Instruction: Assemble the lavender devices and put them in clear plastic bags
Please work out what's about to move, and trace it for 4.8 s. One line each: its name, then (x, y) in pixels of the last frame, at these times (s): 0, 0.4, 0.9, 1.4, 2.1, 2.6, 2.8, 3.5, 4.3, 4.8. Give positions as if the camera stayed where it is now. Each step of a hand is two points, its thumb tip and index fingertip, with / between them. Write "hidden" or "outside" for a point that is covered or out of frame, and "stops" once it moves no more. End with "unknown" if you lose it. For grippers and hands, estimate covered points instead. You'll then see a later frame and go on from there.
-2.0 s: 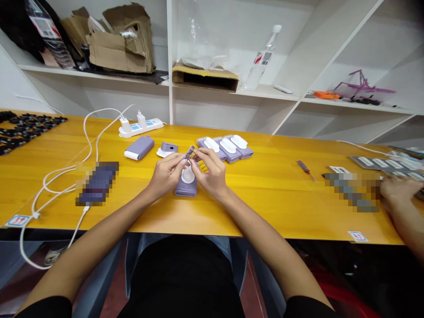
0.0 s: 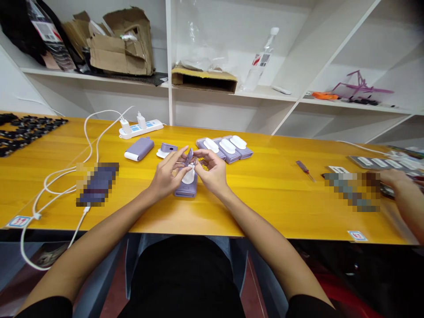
small lavender end cap with thin cord: (189, 156) (185, 162) (184, 162) (181, 162) (183, 163) (181, 162) (181, 164) (184, 165) (183, 164) (183, 160)
left hand: (190, 168)/(191, 148) (190, 170)/(191, 160) (192, 166)/(186, 162) (190, 162)/(185, 165) (190, 161)/(184, 164) (190, 162)/(184, 164) (192, 164)/(186, 166) (193, 165)/(188, 166) (189, 162)/(186, 165) (190, 162)/(190, 155)
right hand: (194, 162)/(193, 154) (195, 164)/(191, 161) (190, 166)/(186, 163) (189, 168)/(183, 165) (189, 164)/(187, 159) (188, 168)/(191, 163) (190, 169)/(194, 166) (191, 168)/(187, 165) (189, 168)/(183, 161) (193, 166)/(187, 157)

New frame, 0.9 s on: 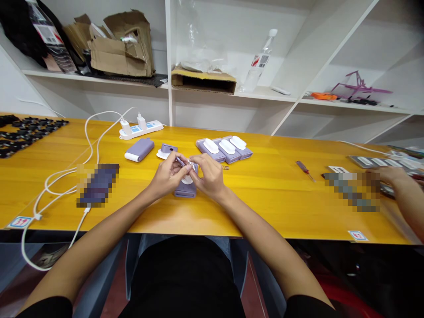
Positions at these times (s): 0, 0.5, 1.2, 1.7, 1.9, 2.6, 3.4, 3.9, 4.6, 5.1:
left hand: (192, 167)/(186, 162) (190, 163)/(185, 166) (190, 162)/(184, 164) (190, 163)/(184, 165) (192, 165)/(186, 166) (192, 165)/(188, 167) (189, 162)/(186, 165) (190, 162)/(190, 156) stops
right hand: (190, 167)/(185, 163) (189, 168)/(183, 165) (189, 165)/(187, 159) (188, 169)/(191, 164) (190, 170)/(193, 167) (191, 169)/(187, 166) (189, 169)/(183, 161) (193, 166)/(187, 157) (193, 167)/(191, 159) (191, 165)/(187, 160)

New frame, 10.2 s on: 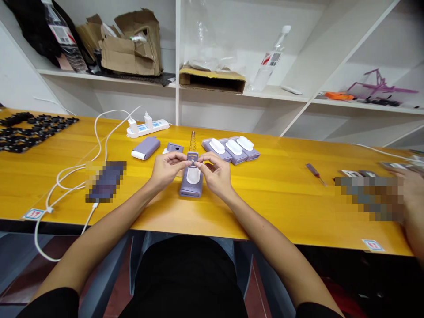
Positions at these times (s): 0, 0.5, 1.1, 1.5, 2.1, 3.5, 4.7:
left hand: (196, 164)/(187, 161) (194, 163)/(186, 157) (195, 160)/(189, 160) (194, 160)/(188, 159) (190, 159)/(188, 154) (194, 161)/(195, 160) (194, 162)/(196, 165)
right hand: (195, 161)/(196, 164) (192, 164)/(196, 160) (194, 162)/(198, 158) (194, 161)/(200, 154) (193, 168)/(191, 153) (194, 165)/(194, 161) (194, 166)/(194, 162)

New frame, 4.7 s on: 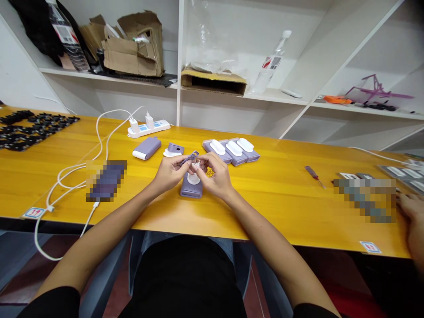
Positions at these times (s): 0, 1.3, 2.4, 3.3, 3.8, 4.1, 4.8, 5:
left hand: (196, 162)/(198, 165) (195, 165)/(199, 164) (191, 164)/(195, 159) (193, 159)/(193, 160) (188, 157)/(191, 158) (194, 162)/(195, 162) (194, 166)/(196, 167) (194, 165)/(196, 167)
right hand: (195, 167)/(196, 162) (193, 170)/(196, 172) (194, 166)/(193, 163) (197, 165)/(196, 160) (197, 163)/(197, 159) (197, 163)/(197, 159) (195, 167)/(198, 161) (197, 167)/(199, 161)

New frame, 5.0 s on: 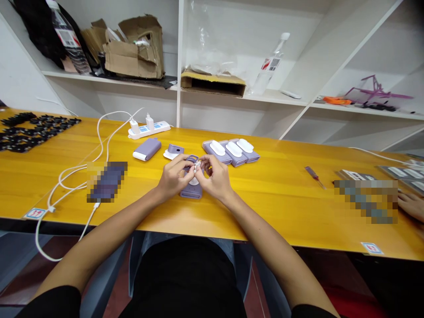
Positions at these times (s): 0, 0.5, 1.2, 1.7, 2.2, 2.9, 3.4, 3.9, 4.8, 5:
left hand: (193, 166)/(196, 168) (193, 166)/(195, 167) (193, 165)/(199, 162) (194, 170)/(197, 147) (195, 168)/(199, 149) (194, 170)/(200, 153) (195, 171)/(203, 158) (195, 170)/(203, 158) (190, 167)/(194, 160) (191, 167)/(194, 160)

